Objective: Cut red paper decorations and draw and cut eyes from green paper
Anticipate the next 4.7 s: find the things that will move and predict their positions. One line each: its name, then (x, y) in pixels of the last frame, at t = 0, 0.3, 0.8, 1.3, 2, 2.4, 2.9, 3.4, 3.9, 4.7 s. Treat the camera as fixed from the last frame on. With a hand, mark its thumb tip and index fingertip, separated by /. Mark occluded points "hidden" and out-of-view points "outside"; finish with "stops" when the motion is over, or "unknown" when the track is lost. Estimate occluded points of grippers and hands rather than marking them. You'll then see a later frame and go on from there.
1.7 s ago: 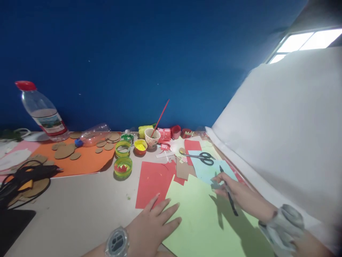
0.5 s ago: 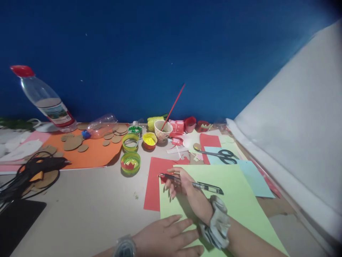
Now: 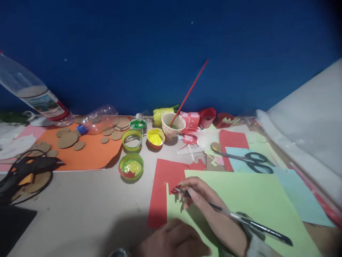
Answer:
black and clear gel pen: (230, 214) (233, 201) (218, 206) (218, 196) (220, 199) (218, 197) (216, 198) (217, 198) (219, 192) (217, 196)
right hand: (189, 188)/(182, 189) (187, 183)/(189, 193) (172, 191)/(180, 197) (176, 186)/(184, 195) (175, 188)/(184, 197) (175, 190)/(184, 199) (175, 187)/(184, 198) (174, 189)/(183, 199) (178, 187)/(187, 199) (176, 185)/(184, 195)

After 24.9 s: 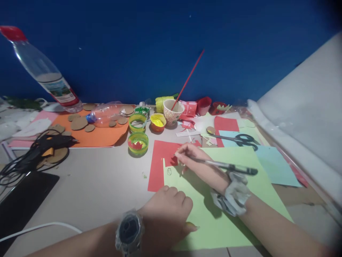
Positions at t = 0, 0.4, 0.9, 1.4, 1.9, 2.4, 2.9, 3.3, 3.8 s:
black and clear gel pen: (216, 163) (210, 162) (209, 159) (210, 162) (208, 159) (209, 162) (209, 161) (209, 161) (207, 158)
left hand: (196, 228)/(182, 211) (192, 221)/(183, 213) stops
right hand: (178, 153)/(182, 158) (175, 160)/(184, 168) (176, 160)/(184, 166) (175, 160)/(183, 167) (174, 161)/(183, 167) (173, 161)/(182, 168) (173, 162)/(182, 169) stops

